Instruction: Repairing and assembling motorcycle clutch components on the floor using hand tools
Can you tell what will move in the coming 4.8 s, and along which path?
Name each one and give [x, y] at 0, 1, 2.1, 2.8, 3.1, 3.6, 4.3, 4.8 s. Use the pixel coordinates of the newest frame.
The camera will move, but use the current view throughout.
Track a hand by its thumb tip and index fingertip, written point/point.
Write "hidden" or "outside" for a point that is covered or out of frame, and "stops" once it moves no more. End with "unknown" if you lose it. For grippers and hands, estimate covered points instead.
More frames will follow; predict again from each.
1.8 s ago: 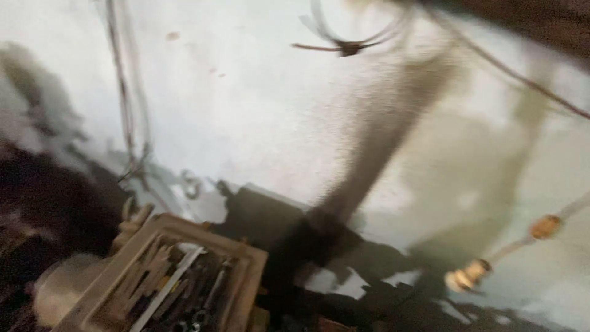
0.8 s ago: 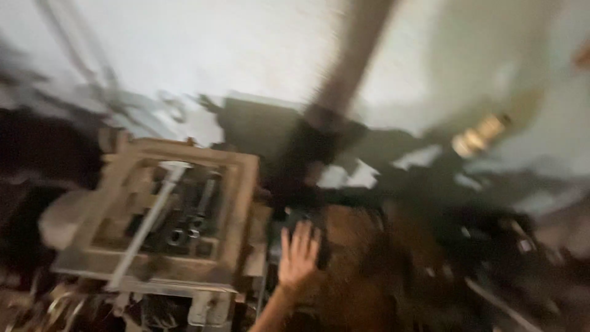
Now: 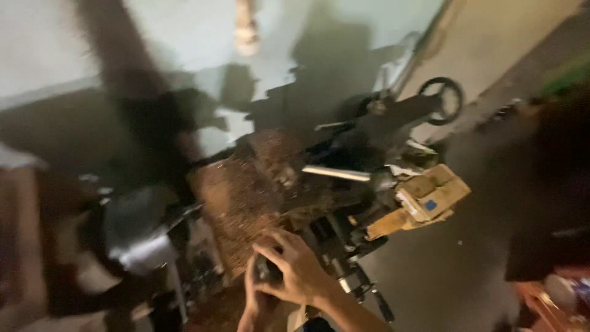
round metal clutch assembly: [265, 270] [269, 271] [220, 284] [227, 292] [237, 288] [234, 277] stops
dark clutch drum: hidden hidden [259, 271] [273, 266] [267, 266] [249, 265] [239, 270] [242, 268]
left hand: [249, 263]/[259, 250] [249, 253]/[269, 254] [192, 280]/[203, 260] [216, 280]/[229, 270] [226, 272]/[241, 269] [211, 277]/[234, 268] [218, 274]/[232, 266] [219, 274]/[232, 265]
right hand: [255, 280]/[260, 245] [297, 264]/[280, 243] [248, 279]/[245, 276] [271, 264]/[263, 265] [267, 284]/[246, 257] [260, 284]/[243, 244] [252, 288]/[236, 254] [249, 286]/[237, 255]

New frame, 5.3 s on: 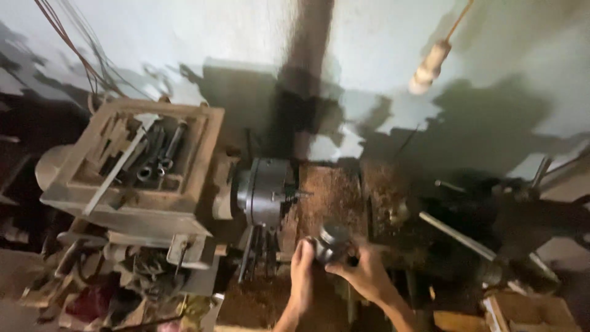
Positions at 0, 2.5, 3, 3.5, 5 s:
left hand: [305, 245]/[320, 242] [291, 243]/[289, 238] outside outside unknown

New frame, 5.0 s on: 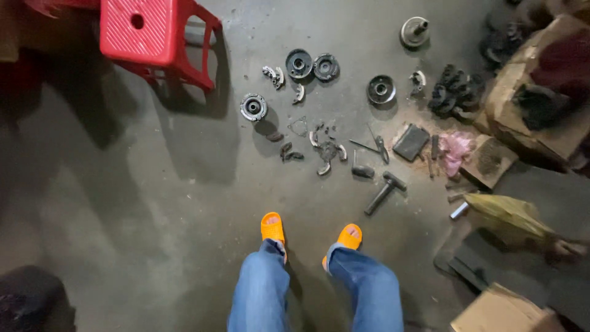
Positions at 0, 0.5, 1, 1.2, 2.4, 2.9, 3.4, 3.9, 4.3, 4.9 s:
curved clutch shoe with pale lining: [341, 152] [341, 152] [341, 152] [341, 152] [341, 152] [366, 119] [368, 112] [368, 112] [368, 112] hidden
curved clutch shoe with pale lining: [324, 169] [324, 169] [324, 169] [324, 169] [324, 169] [324, 169] [347, 137] [350, 141] [350, 148] [352, 153]

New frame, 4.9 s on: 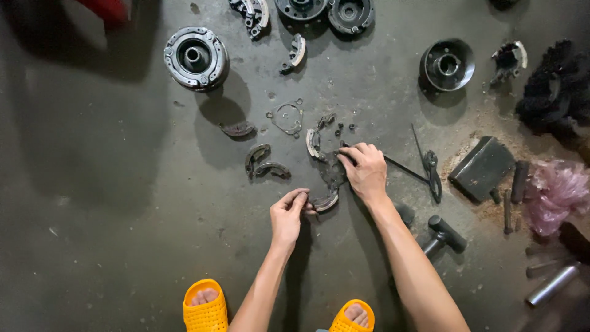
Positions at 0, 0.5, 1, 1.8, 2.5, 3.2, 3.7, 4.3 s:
dark clutch backing plate: [332, 169] [339, 163] [340, 160] [354, 171] [340, 163] [326, 162] [329, 159] [408, 245]
curved clutch shoe with pale lining: [313, 145] [313, 145] [313, 145] [329, 148] [316, 143] [312, 143] hidden hidden
curved clutch shoe with pale lining: hidden hidden [355, 161] [348, 160] [337, 157] [338, 157] hidden hidden
curved clutch shoe with pale lining: [325, 201] [325, 189] [325, 189] [329, 196] [321, 180] [321, 182] hidden hidden
left hand: [304, 196]/[308, 194] [315, 170]/[317, 165] [310, 167]/[312, 165] [310, 164]/[313, 136] [305, 188]/[302, 146] [306, 191]/[305, 144] [286, 161]/[291, 150] [357, 223]/[335, 145]
right hand: [339, 156]/[341, 153] [336, 158]/[338, 143] [351, 170]/[359, 156] [327, 201]/[334, 196] [343, 162]/[349, 156] [337, 165]/[349, 166] [312, 183]/[314, 135] [343, 214]/[351, 146]

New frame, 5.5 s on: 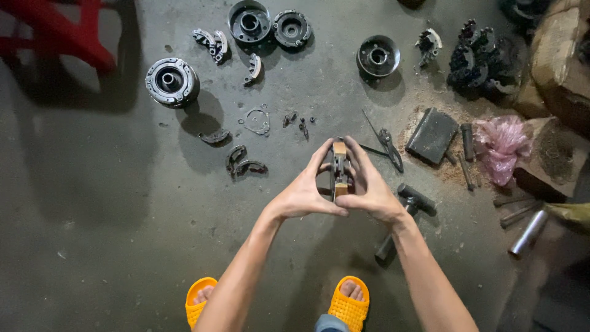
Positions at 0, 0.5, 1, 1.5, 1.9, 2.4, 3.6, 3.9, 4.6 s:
dark clutch backing plate: [333, 171] [330, 178] [355, 193] [340, 183] [331, 178] [302, 168] [302, 157] [303, 157] [285, 150]
curved clutch shoe with pale lining: hidden hidden hidden hidden hidden hidden [317, 163] [319, 157] [299, 148]
left hand: [346, 216]/[330, 140] [350, 213]/[331, 142] [348, 217]/[373, 162] [357, 213]/[340, 145] [348, 207]/[337, 150] [289, 196]/[282, 174] [301, 175]/[299, 172] [299, 175]/[299, 173] [267, 138]/[262, 124]
right hand: [331, 209]/[346, 138] [335, 208]/[339, 143] [385, 179]/[355, 167] [353, 203]/[348, 149] [338, 196]/[337, 149] [290, 188]/[301, 153] [322, 162]/[321, 158] [310, 169]/[319, 152] [296, 180]/[297, 180]

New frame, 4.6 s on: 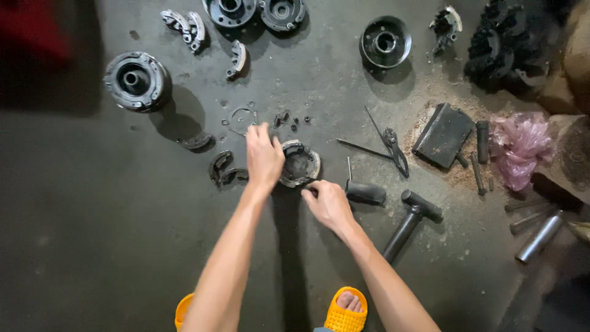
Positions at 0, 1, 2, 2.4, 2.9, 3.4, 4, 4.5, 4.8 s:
dark clutch backing plate: [298, 165] [298, 165] [295, 159] [298, 164] [306, 150] [306, 150] [302, 149] [299, 152] [297, 153]
curved clutch shoe with pale lining: [292, 146] [292, 146] [278, 154] hidden hidden hidden hidden hidden hidden
small dark coil spring: [282, 118] [282, 118] [282, 118] [282, 118] [289, 105] [330, 162] hidden hidden hidden
dark long-nosed pliers: [395, 150] [395, 150] [395, 150] [395, 150] [395, 150] [395, 150] [395, 128] [388, 122] [384, 123]
left hand: [276, 142]/[271, 126] [307, 183]/[306, 164] [295, 174]/[295, 170] [300, 178]/[284, 158] [281, 117]/[275, 112] [313, 170]/[315, 166] [294, 167]/[293, 165] stops
right hand: [305, 192]/[307, 190] [311, 177]/[308, 167] [310, 167]/[315, 153] [318, 177]/[323, 173] [306, 188]/[303, 179] [323, 164]/[323, 157] [391, 127]/[395, 120] [388, 124]/[394, 119] [382, 115]/[382, 111]

